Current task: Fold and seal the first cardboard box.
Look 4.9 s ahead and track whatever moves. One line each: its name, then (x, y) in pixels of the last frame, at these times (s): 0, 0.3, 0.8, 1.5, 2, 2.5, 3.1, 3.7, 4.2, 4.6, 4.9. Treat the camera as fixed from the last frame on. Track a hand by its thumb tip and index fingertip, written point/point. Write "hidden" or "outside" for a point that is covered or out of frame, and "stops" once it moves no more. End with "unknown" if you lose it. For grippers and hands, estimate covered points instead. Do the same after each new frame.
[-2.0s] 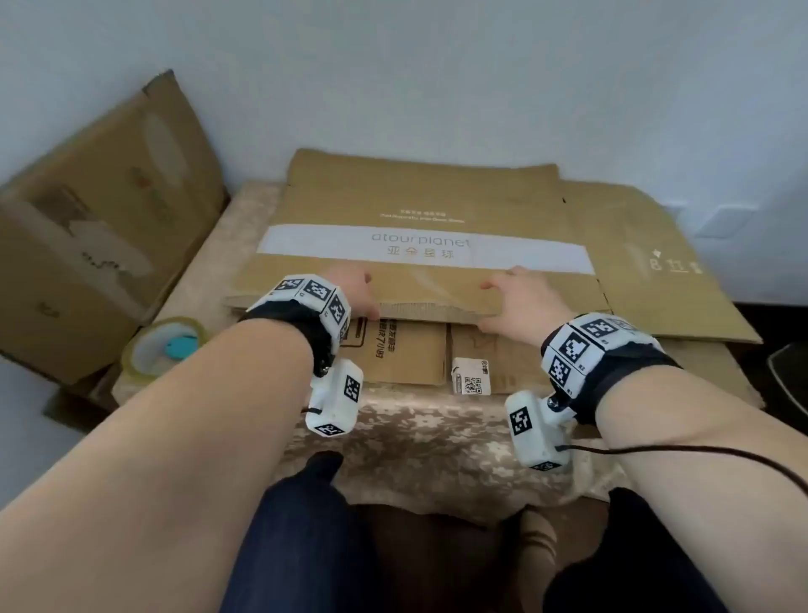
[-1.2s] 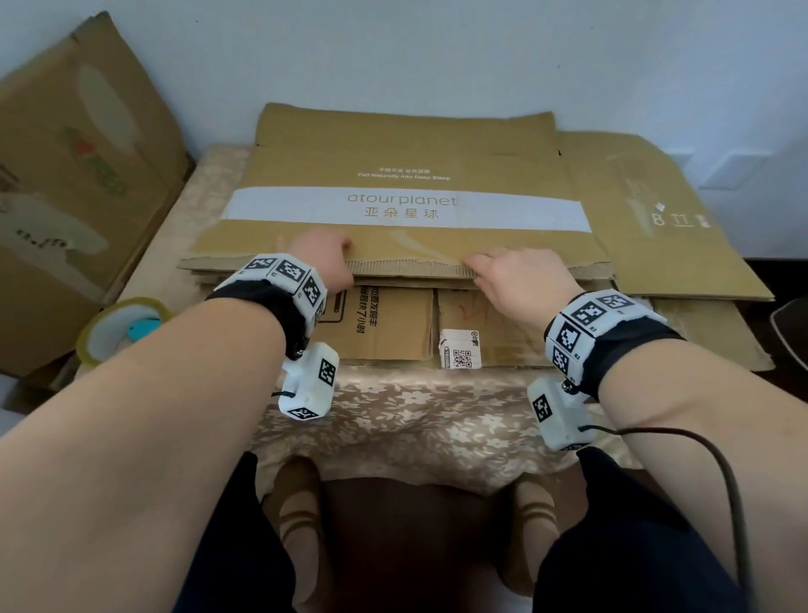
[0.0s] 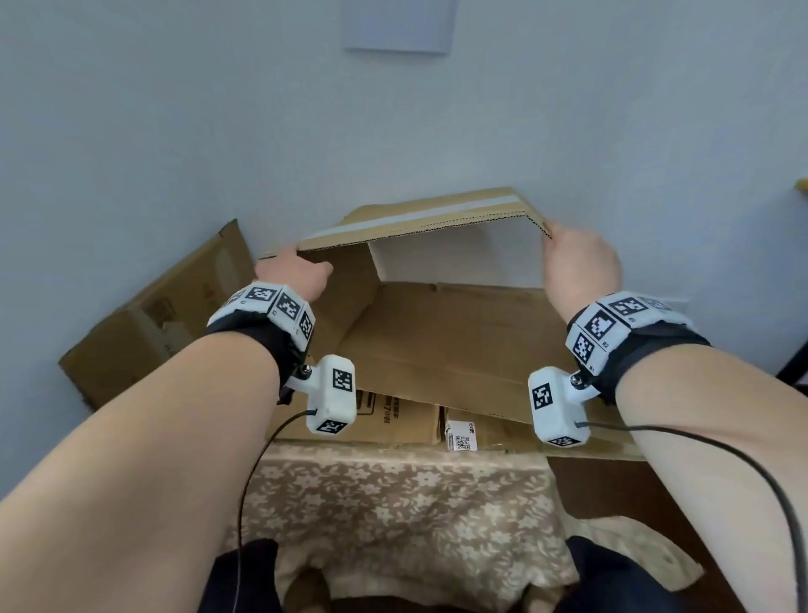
cardboard box with white stripe: (448, 310) (458, 310) (478, 327) (459, 341) (464, 340) (470, 340) (436, 296) (431, 184) (505, 247) (506, 235) (489, 222)
left hand: (325, 265)/(294, 252) (337, 256)/(313, 237) (323, 269)/(316, 244) (309, 259)/(326, 267) (286, 278)/(285, 252) (296, 315)/(292, 324) (254, 227)/(256, 220) outside outside outside outside
right hand: (560, 243)/(547, 238) (576, 231)/(562, 228) (597, 268)/(587, 274) (567, 277)/(554, 283) (486, 287)/(476, 282) (483, 287)/(469, 272) (508, 220)/(495, 205) (540, 101)/(534, 88) outside/(593, 33) outside outside

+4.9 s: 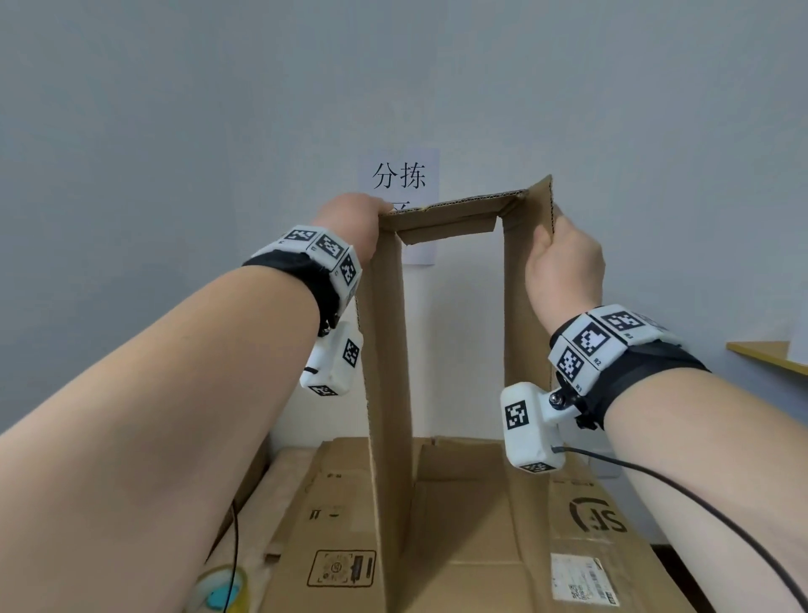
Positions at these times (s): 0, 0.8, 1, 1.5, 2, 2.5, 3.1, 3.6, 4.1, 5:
cardboard box with white stripe: (457, 404) (396, 433) (395, 433) (395, 438) (394, 408) (402, 411) (393, 445) (373, 447) (392, 432) (416, 437)
left hand: (364, 225)/(382, 211) (335, 263)/(367, 249) (343, 293)/(346, 278) (351, 376)/(371, 340) (375, 552)/(356, 504) (319, 547)/(319, 534) (310, 579)/(313, 535) (310, 584)/(311, 541) (338, 544)/(331, 521) (313, 488)/(334, 437)
right hand: (546, 225)/(548, 224) (495, 278)/(473, 237) (466, 297)/(466, 279) (452, 390)/(441, 357) (431, 497)/(435, 455) (434, 528)/(449, 507) outside/(424, 587) outside (410, 576)/(434, 590) (387, 584)/(428, 566)

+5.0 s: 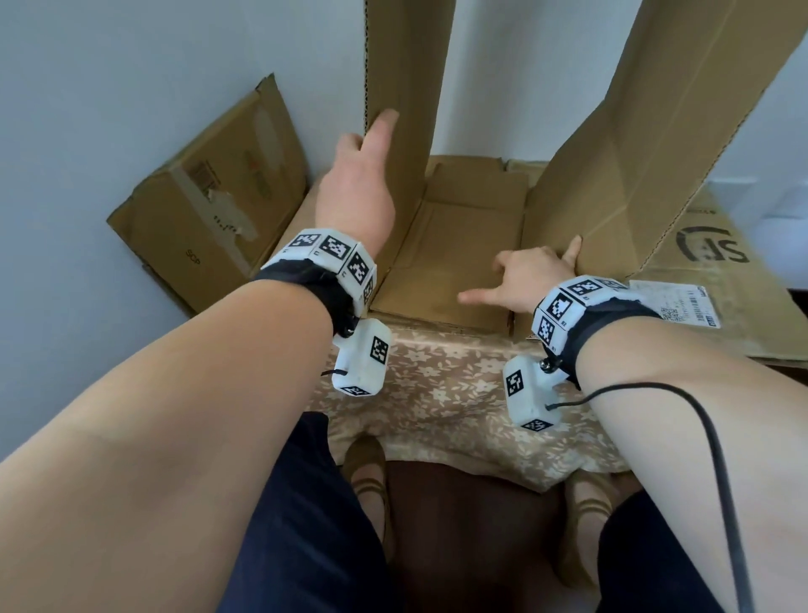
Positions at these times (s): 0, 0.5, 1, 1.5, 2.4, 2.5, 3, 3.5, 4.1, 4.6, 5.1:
cardboard box with white stripe: (518, 114) (542, 105) (531, 99) (500, 113) (506, 72) (508, 53) outside outside outside (569, 132) (565, 135)
left hand: (362, 184)/(388, 110) (365, 193)/(404, 107) (355, 196)/(387, 105) (355, 183)/(375, 106) (362, 160)/(377, 73) (371, 144)/(387, 46) (460, 86)/outside outside outside outside outside
right hand: (458, 295)/(502, 283) (485, 333)/(502, 302) (490, 284)/(495, 271) (506, 240)/(511, 242) (487, 263)/(496, 217) (490, 250)/(509, 203) (545, 217)/(573, 156) (582, 228)/(612, 133) outside/(782, 79) outside outside

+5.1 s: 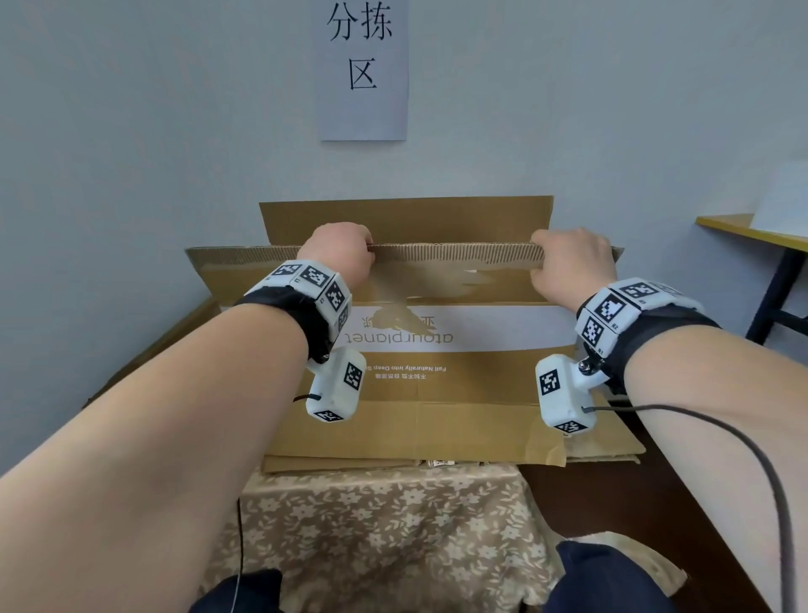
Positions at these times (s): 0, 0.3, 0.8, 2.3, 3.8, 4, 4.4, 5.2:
left hand: (363, 247)/(365, 246) (370, 240)/(367, 239) (387, 301)/(374, 223) (391, 342)/(385, 284) (384, 358)/(383, 295) (386, 356)/(383, 293) (393, 372)/(388, 316) (392, 336)/(392, 310)
right hand: (542, 267)/(534, 256) (501, 263)/(513, 237) (463, 311)/(486, 220) (465, 342)/(470, 285) (459, 358)/(464, 295) (457, 359)/(465, 295) (458, 367)/(461, 308) (439, 331)/(449, 301)

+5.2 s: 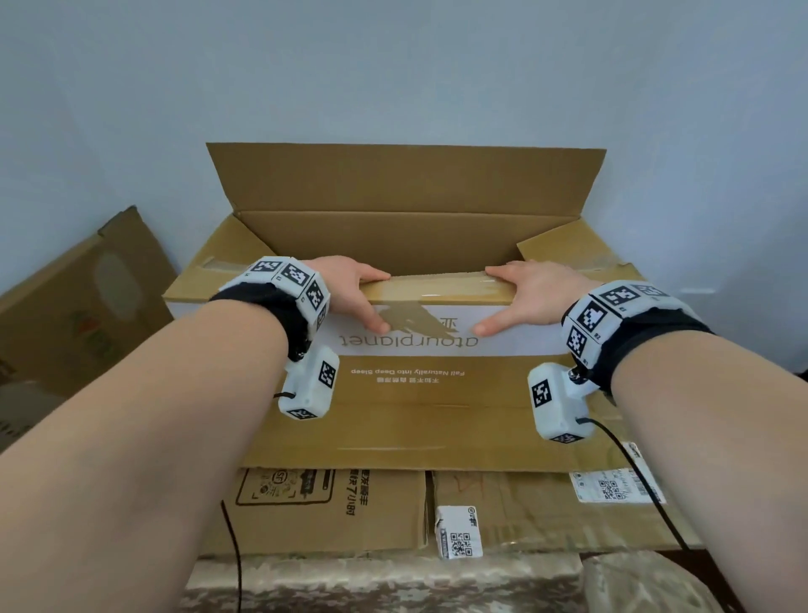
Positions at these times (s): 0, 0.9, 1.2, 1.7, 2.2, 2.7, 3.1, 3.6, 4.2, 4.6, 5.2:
cardboard box with white stripe: (410, 310) (427, 392) (433, 420) (432, 421) (438, 439) (430, 442) (427, 439) (430, 447) (452, 461) (463, 465) (416, 461)
left hand: (388, 333)/(389, 278) (402, 440)/(408, 341) (399, 482)/(407, 361) (459, 356)/(418, 306) (423, 268)/(404, 221) (420, 369)/(396, 315) (454, 426)/(405, 337) (433, 484)/(397, 340) (210, 355)/(198, 329) (201, 348)/(187, 364) (70, 394)/(95, 350)
right hand: (470, 330)/(484, 268) (547, 445)/(535, 338) (568, 489)/(550, 359) (558, 497)/(540, 359) (555, 498)/(540, 360) (548, 405)/(580, 344) (563, 370)/(569, 335) (486, 387)/(503, 334) (377, 485)/(407, 343) (304, 476)/(332, 350) (153, 467)/(207, 344)

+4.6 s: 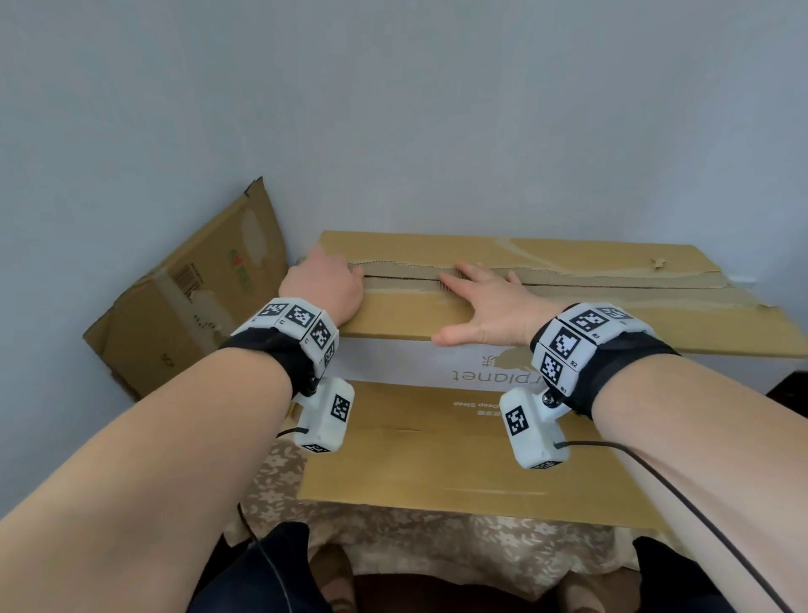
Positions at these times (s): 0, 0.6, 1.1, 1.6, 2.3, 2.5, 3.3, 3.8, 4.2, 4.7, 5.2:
cardboard box with white stripe: (530, 354) (498, 345) (502, 346) (501, 348) (506, 350) stops
yellow tape roll: hidden (225, 417) (265, 400) (267, 387) (238, 273) (271, 239) (348, 254) (353, 230) (339, 227) (359, 230) (375, 233)
small teal cutter: hidden hidden hidden hidden (273, 271) (312, 235) (407, 248) (421, 258) (433, 269) (427, 290) (426, 285)
left hand: (354, 262)/(335, 277) (274, 283)/(280, 261) (291, 403)/(277, 402) (282, 423)/(273, 420) (252, 252)/(254, 260) (284, 208)/(295, 214) (347, 217)/(368, 230) (364, 243)/(381, 227) (348, 233)/(351, 220) (352, 225)/(361, 227) (361, 219)/(362, 216)
right hand: (428, 340)/(437, 273) (330, 329)/(351, 263) (329, 327)/(353, 266) (329, 325)/(354, 266) (350, 278)/(365, 249) (359, 275)/(363, 250) (399, 249)/(413, 258) (417, 244)/(415, 239) (435, 244)/(427, 242) (397, 249)/(396, 237) (411, 231)/(406, 248)

